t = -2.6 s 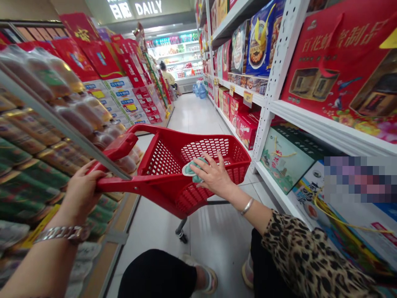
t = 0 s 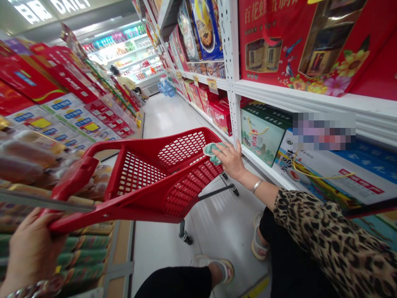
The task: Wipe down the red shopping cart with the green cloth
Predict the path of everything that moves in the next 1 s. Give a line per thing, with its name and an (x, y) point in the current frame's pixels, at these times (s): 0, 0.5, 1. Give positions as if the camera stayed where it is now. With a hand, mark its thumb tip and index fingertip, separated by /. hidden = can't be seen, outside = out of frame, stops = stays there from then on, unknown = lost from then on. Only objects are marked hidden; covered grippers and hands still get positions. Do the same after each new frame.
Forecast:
green cloth: (213, 152) (186, 169) (149, 190)
right hand: (220, 156)/(211, 151) (191, 173)/(183, 170) (157, 193)/(145, 193)

